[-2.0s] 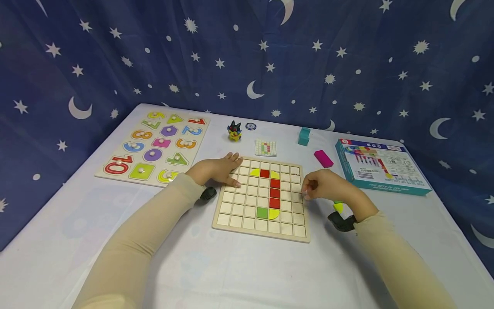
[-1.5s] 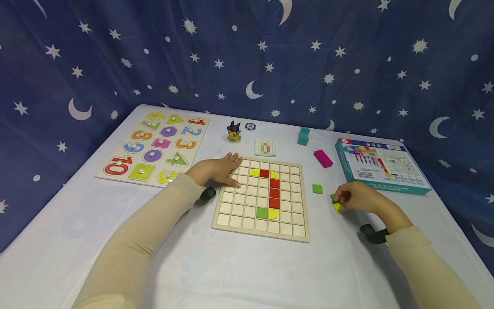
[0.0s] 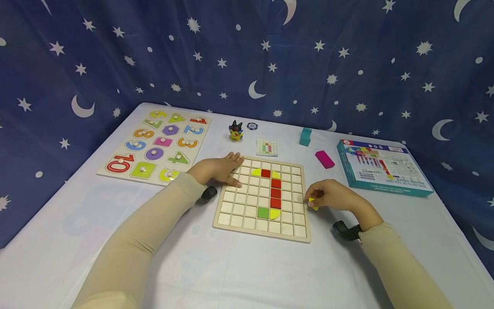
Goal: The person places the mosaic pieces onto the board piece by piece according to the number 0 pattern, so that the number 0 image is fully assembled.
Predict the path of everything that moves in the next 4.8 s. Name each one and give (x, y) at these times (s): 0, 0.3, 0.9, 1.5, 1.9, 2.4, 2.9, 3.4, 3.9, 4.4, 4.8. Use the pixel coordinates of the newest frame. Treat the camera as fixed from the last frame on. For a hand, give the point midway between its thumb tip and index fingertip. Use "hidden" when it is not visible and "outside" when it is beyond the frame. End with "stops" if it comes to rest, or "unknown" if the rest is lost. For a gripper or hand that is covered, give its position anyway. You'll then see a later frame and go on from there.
yellow quarter-circle mosaic piece: (313, 203) (294, 202) (261, 205) (252, 210) stops
green square mosaic piece: (319, 189) (319, 189) (319, 189) (319, 189) (319, 189) (319, 189) (318, 189) (318, 189) (316, 189) (310, 186) (287, 185)
right hand: (306, 204) (289, 201) (258, 205) (248, 210) (247, 211) (255, 202) (292, 193) (315, 189) (311, 191) (310, 183) (287, 181)

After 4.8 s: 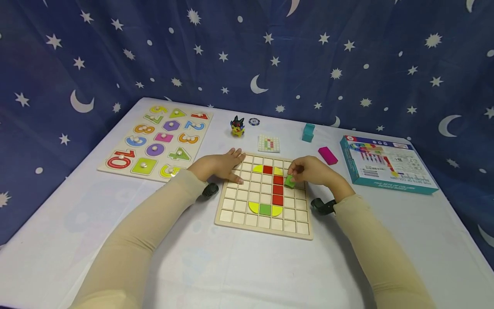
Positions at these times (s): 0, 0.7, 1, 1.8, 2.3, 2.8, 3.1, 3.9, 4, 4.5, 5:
green square mosaic piece: (289, 182) (259, 176) stops
green square mosaic piece: (341, 197) (341, 197) (341, 197) (341, 197) (341, 197) (340, 195) (332, 192) (311, 189) (304, 188) (266, 188) (256, 186)
right hand: (289, 178) (257, 171) (253, 173) (285, 177) (320, 185) (334, 197) (328, 194) (309, 186) (302, 185) (264, 185) (252, 183)

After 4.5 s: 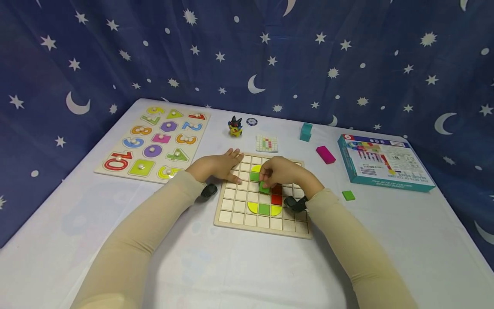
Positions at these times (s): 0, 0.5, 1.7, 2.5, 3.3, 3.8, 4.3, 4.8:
green square mosaic piece: (265, 188) (254, 186) (254, 186) (254, 186) (254, 186) (254, 186) (254, 186) hidden
green square mosaic piece: (348, 195) (348, 195) (348, 195) (348, 198) (322, 192) (288, 188) (259, 191) (254, 195)
right hand: (262, 185) (250, 183) (313, 185) (343, 199) (322, 189) (286, 183) (257, 187) (251, 192)

